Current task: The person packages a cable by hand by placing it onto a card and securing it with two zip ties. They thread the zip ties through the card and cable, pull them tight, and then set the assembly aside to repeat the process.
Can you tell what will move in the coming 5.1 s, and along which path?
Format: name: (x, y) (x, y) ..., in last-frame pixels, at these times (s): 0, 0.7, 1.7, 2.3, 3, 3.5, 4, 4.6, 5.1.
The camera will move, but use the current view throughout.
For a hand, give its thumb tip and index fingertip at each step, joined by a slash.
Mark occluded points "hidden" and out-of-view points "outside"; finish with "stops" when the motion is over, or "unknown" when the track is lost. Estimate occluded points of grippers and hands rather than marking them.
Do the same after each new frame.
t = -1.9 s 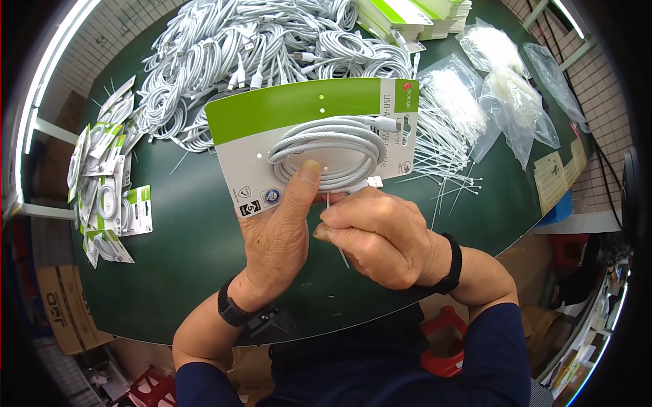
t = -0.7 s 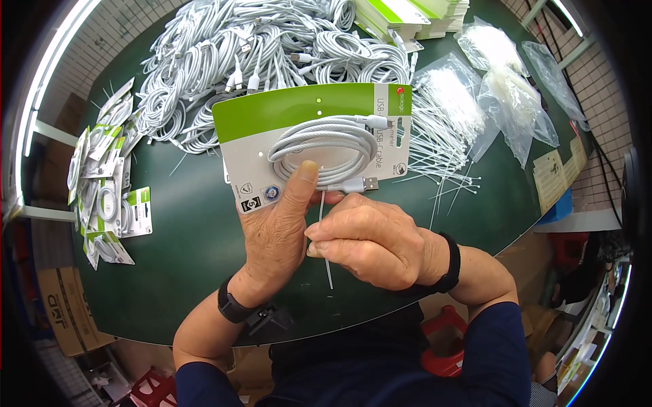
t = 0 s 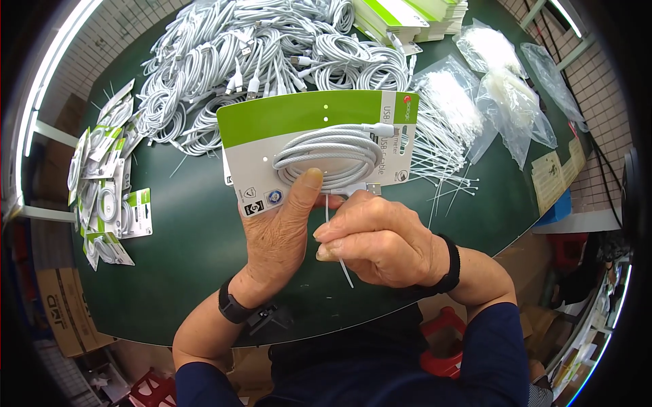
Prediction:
green and white packaging card: (319, 147) (330, 153) (326, 147) (323, 143) (325, 143) (333, 149) (331, 149) (333, 150) (356, 189)
coiled white USB cable: (328, 160) (339, 159) (340, 161) (338, 159) (339, 159) (344, 159) (341, 158) (335, 167) (355, 205)
white zip tie: (329, 232) (337, 186) (336, 209) (340, 215) (340, 215) (347, 206) (343, 206) (331, 200) (340, 231)
left hand: (314, 171)/(303, 140) (326, 175)/(323, 150) (325, 175)/(319, 150) (323, 171)/(316, 145) (323, 172)/(317, 148) (330, 176)/(331, 155) (324, 175)/(328, 154) (315, 178)/(307, 133) (331, 216)/(332, 167)
right hand: (322, 248)/(327, 246) (345, 182)/(358, 173) (358, 218)/(336, 218) (359, 209)/(346, 211) (352, 208)/(342, 206) (352, 189)/(349, 185) (352, 195)/(343, 187) (463, 93)/(461, 85) (387, 190)/(354, 159)

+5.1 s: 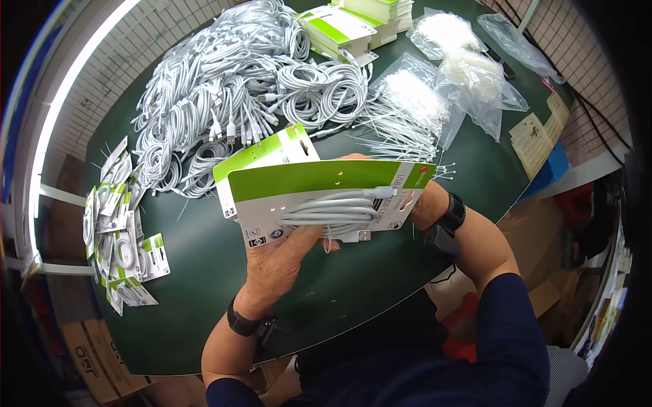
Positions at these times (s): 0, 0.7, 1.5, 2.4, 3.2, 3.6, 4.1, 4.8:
green and white packaging card: (328, 199) (336, 208) (331, 202) (309, 184) (304, 212) (305, 218) (302, 219) (299, 209)
coiled white USB cable: (330, 213) (341, 223) (330, 220) (308, 201) (303, 228) (304, 229) (306, 227) (304, 216)
white zip tie: (328, 238) (326, 210) (324, 178) (310, 200) hidden hidden hidden hidden
left hand: (312, 227)/(304, 185) (322, 234)/(321, 201) (314, 228)/(308, 186) (297, 202)/(287, 181) (287, 240)/(276, 210) (291, 241)/(285, 221) (301, 242)/(294, 224) (290, 227)/(287, 213)
right hand: (359, 194)/(329, 173) (321, 193)/(325, 188) (320, 175)/(326, 176) (365, 114)/(351, 124) (324, 197)/(322, 180) (335, 212)/(322, 198) (327, 208)/(324, 196) (322, 204)/(324, 193)

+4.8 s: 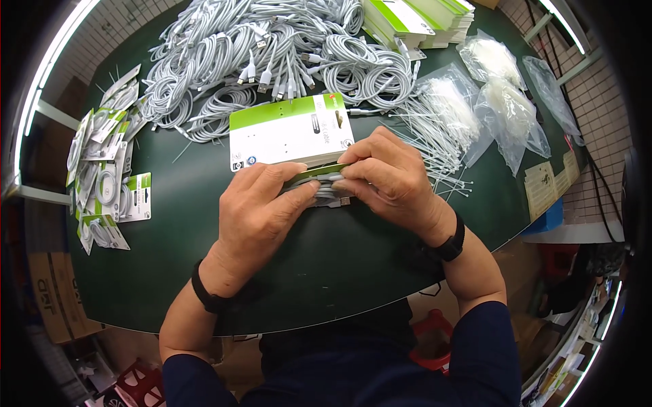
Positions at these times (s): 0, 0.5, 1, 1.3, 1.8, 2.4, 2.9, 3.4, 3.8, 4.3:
green and white packaging card: (318, 183) (319, 184) (318, 184) (322, 184) (339, 202) (338, 203) (346, 204) (352, 210) (354, 214) (357, 216)
coiled white USB cable: (322, 191) (320, 192) (318, 192) (318, 189) (331, 211) (331, 213) (338, 211) (343, 215) (349, 221) (351, 222)
white zip tie: hidden hidden hidden hidden (328, 182) (338, 185) (348, 184) (342, 188) (345, 194) (350, 196)
white zip tie: hidden hidden hidden hidden hidden hidden hidden (400, 113) (401, 120) (389, 147)
left hand: (302, 199)/(304, 183) (296, 192)/(303, 181) (297, 193)/(301, 184) (293, 192)/(298, 181) (304, 214)/(308, 205) (306, 213)/(312, 209) (312, 208)/(319, 206) (316, 217)/(321, 210) (321, 224)/(327, 215) (323, 224)/(331, 218)
right hand: (343, 184)/(352, 173) (340, 190)/(350, 177) (337, 189)/(347, 174) (375, 143)/(385, 128) (407, 145)/(412, 138) (395, 142)/(399, 139) (389, 136)/(389, 132) (400, 115)/(402, 116) (401, 106)/(399, 100) (377, 128)/(369, 118)

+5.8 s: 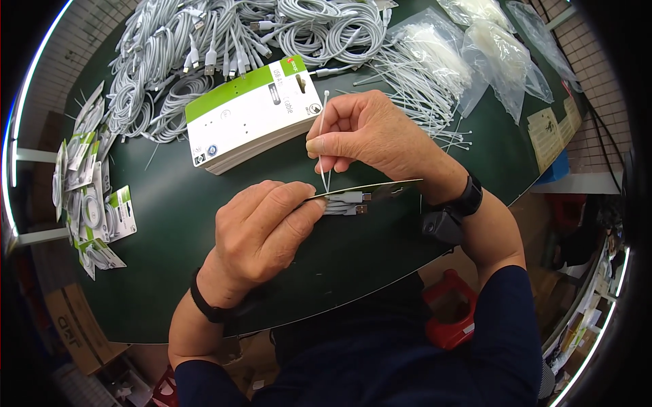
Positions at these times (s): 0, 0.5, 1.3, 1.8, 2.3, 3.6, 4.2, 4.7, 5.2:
green and white packaging card: (336, 196) (336, 197) (336, 197) (340, 199) (339, 199) (323, 210) (327, 215) (329, 218) (324, 212)
coiled white USB cable: (336, 206) (336, 206) (336, 206) (340, 208) (342, 207) (318, 212) (325, 213) (327, 218) (323, 213)
white zip tie: (321, 142) (320, 145) (320, 166) (333, 204) (341, 212) (306, 168) (302, 169) (301, 164) (315, 159)
right hand: (311, 147)/(315, 147) (310, 150)/(314, 151) (310, 163)/(313, 162) (316, 174)/(312, 182) (328, 179)/(322, 181) (320, 194)/(307, 169) (310, 161)/(311, 158) (309, 156)/(309, 152) (310, 159)/(295, 151)

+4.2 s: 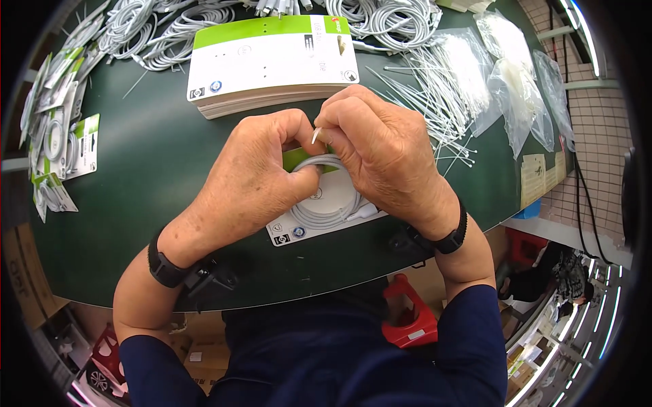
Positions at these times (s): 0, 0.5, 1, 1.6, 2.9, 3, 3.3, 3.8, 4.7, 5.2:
green and white packaging card: (326, 193) (328, 197) (324, 189) (322, 190) (315, 178) (315, 178) (316, 179) (316, 182) (320, 187) (339, 178)
coiled white USB cable: (324, 191) (326, 197) (322, 190) (321, 191) (314, 183) (314, 183) (314, 184) (312, 186) (311, 193) (320, 191)
white zip tie: (317, 135) (317, 129) (339, 128) (331, 166) (339, 151) (339, 151) (339, 151) (325, 151) (315, 158) (319, 166)
left hand: (305, 172)/(307, 160) (311, 174)/(315, 162) (308, 170)/(318, 139) (312, 165)/(322, 156) (296, 162)/(314, 142) (297, 162)/(314, 142) (298, 162)/(315, 143) (302, 163)/(319, 146) (308, 173)/(318, 157) (292, 170)/(324, 146)
right hand: (327, 129)/(333, 126) (328, 123)/(333, 119) (332, 127)/(320, 112) (350, 190)/(318, 185) (340, 169)/(334, 172) (339, 168)/(334, 172) (340, 165)/(334, 169) (337, 170)/(322, 172) (329, 188)/(302, 171) (416, 65)/(410, 56)

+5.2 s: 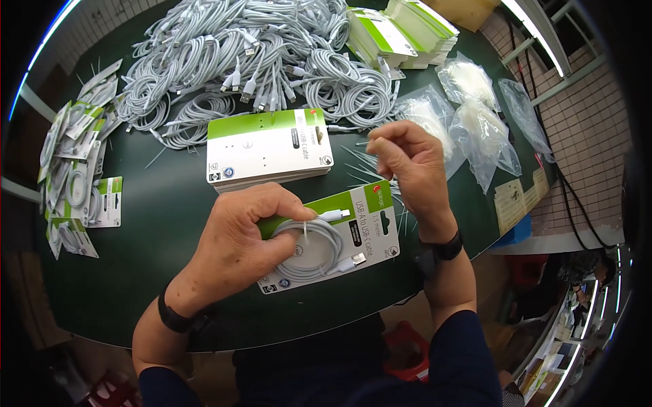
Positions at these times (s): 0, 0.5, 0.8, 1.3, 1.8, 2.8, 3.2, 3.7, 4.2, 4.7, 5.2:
green and white packaging card: (321, 240) (324, 247) (328, 258) (327, 241) (327, 245) (309, 182) (314, 185) (306, 187) (308, 197) (319, 212) (306, 188)
coiled white USB cable: (308, 250) (309, 260) (313, 268) (321, 246) (324, 252) (298, 209) (300, 212) (299, 209) (296, 219) (310, 219) (318, 197)
white zip tie: (306, 233) (306, 248) (316, 221) (318, 211) (313, 220) (274, 189) (277, 190) hidden hidden hidden hidden
left hand: (287, 237)/(308, 218) (284, 245)/(311, 229) (289, 258)/(320, 245) (293, 245)/(327, 230) (305, 252)/(319, 243) (289, 196)/(287, 184) (290, 193)/(295, 187) (285, 202)/(287, 177) (295, 206)/(300, 178) (304, 221)/(311, 186) (294, 198)/(253, 133)
right hand: (373, 144)/(368, 138) (329, 248)/(313, 226) (324, 221)/(323, 212) (329, 199)/(332, 198) (327, 203)/(329, 204) (334, 192)/(321, 163) (325, 204)/(319, 163) (318, 195)/(327, 170) (322, 199)/(312, 188) (310, 209)/(305, 167) (322, 195)/(329, 154)

